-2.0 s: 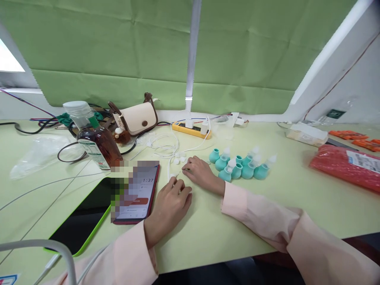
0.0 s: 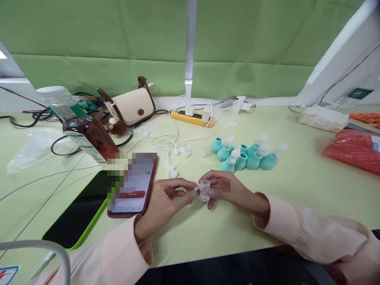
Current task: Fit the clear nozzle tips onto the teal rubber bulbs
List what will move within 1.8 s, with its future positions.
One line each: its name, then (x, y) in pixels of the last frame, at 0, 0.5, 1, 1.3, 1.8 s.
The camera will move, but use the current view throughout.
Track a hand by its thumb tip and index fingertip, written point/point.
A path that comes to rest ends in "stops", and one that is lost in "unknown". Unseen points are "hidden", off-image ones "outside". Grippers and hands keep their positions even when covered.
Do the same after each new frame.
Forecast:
clear plastic nozzle connector: (205, 191) (209, 198) stops
left hand: (196, 194)/(199, 188) (199, 199)/(202, 194) (201, 195)/(206, 189) stops
right hand: (208, 193)/(202, 185) (216, 197)/(206, 191) (213, 197)/(205, 185) (213, 198)/(206, 186) (210, 201)/(203, 187)

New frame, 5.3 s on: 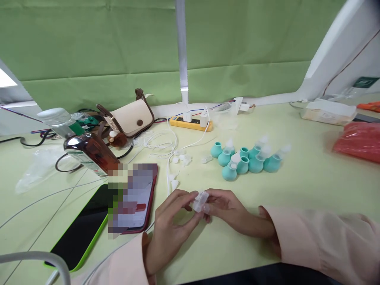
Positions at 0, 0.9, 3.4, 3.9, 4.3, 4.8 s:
clear plastic nozzle connector: (201, 202) (196, 201) (195, 203) (191, 200) (196, 199) (198, 209)
left hand: (200, 213)/(201, 196) (196, 200)/(203, 193) (196, 200)/(202, 196) (194, 196)/(199, 194) (194, 196)/(202, 191) (204, 208)/(199, 204)
right hand: (201, 208)/(196, 206) (211, 213)/(206, 200) unknown

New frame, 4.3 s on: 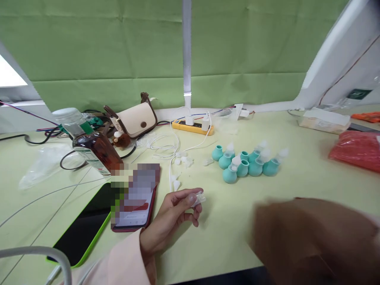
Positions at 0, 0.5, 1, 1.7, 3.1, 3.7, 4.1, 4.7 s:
teal rubber bulb: (217, 153) (217, 153) (217, 153) (217, 153) (217, 153) (208, 158) (201, 175) (206, 196)
clear plastic nozzle connector: (198, 199) (201, 208) (199, 205) (198, 204) (199, 208) (196, 203) (190, 197) (190, 198)
left hand: (197, 195)/(204, 192) (206, 207)/(202, 203) (208, 212)/(201, 203) (207, 211)/(202, 199) (199, 218)/(206, 198) (199, 211)/(198, 194) (194, 202)/(191, 187) (190, 200)/(196, 194)

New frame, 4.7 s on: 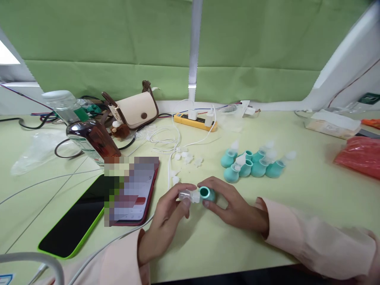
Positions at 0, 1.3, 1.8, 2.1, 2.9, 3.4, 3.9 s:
teal rubber bulb: (207, 195) (216, 217) (213, 216) (212, 215) (224, 182) (220, 196) (228, 197)
clear plastic nozzle connector: (190, 196) (197, 211) (193, 211) (193, 212) (208, 173) (202, 192) (207, 194)
translucent white nozzle tip: (176, 181) (176, 181) (176, 181) (176, 181) (176, 181) (179, 184) (182, 188)
left hand: (190, 198)/(196, 192) (197, 206)/(188, 222) (194, 203)/(181, 220) (193, 203)/(181, 219) (183, 186)/(186, 178) (173, 186)/(177, 183) (185, 192)/(181, 185)
right hand: (206, 203)/(198, 191) (208, 222)/(207, 213) (200, 227)/(201, 216) (197, 234)/(201, 219) (213, 187)/(214, 180) (212, 202)/(208, 192) (217, 202)/(215, 192)

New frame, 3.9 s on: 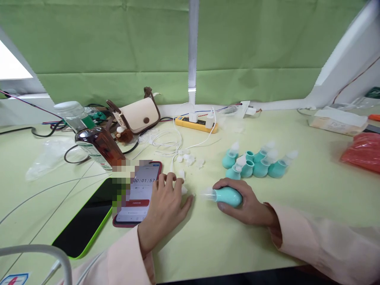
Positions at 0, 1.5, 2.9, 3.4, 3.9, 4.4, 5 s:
teal rubber bulb: (229, 197) (231, 206) (213, 161) (216, 155) (214, 152) stops
teal rubber bulb: (249, 157) (249, 157) (249, 157) (249, 157) (249, 157) (248, 157) (205, 200)
clear plastic nozzle connector: (208, 195) (209, 208) (213, 148) (219, 146) (217, 143) stops
translucent white nozzle tip: (184, 189) (197, 210) (212, 137) (221, 139) (218, 138) stops
left hand: (187, 193)/(184, 186) (207, 219)/(205, 215) (196, 210)/(208, 200) (191, 207)/(202, 211) (187, 203)/(199, 205) (195, 208)/(205, 205) (203, 217)/(203, 187)
right hand: (218, 203)/(216, 193) (221, 218)/(213, 205) (212, 152)/(207, 132) (221, 146)/(218, 141) (225, 140)/(222, 132) (258, 157)/(243, 152) (210, 199)/(222, 203)

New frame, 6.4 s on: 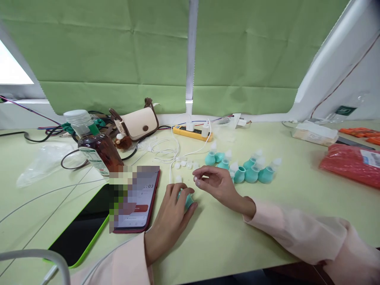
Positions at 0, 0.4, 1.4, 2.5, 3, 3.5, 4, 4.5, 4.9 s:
teal rubber bulb: (188, 200) (187, 202) (180, 208) (179, 212) (178, 205) (177, 198) stops
clear plastic nozzle connector: (195, 166) (195, 166) (195, 166) (196, 195) (195, 198) (196, 199) (198, 199) (197, 198) (198, 196)
left hand: (192, 203)/(195, 194) (192, 211)/(197, 217) (190, 202)/(196, 200) (193, 208)/(199, 205) (191, 210)/(200, 207) (191, 209)/(200, 208) (188, 211)/(199, 207) (186, 210)/(197, 202) (187, 213)/(199, 195)
right hand: (195, 181)/(194, 177) (195, 179)/(191, 178) (191, 187)/(190, 183) (197, 187)/(204, 195) (196, 192)/(204, 201) (197, 192)/(205, 201) (198, 193)/(205, 203) (198, 192)/(205, 201) (199, 188)/(203, 196)

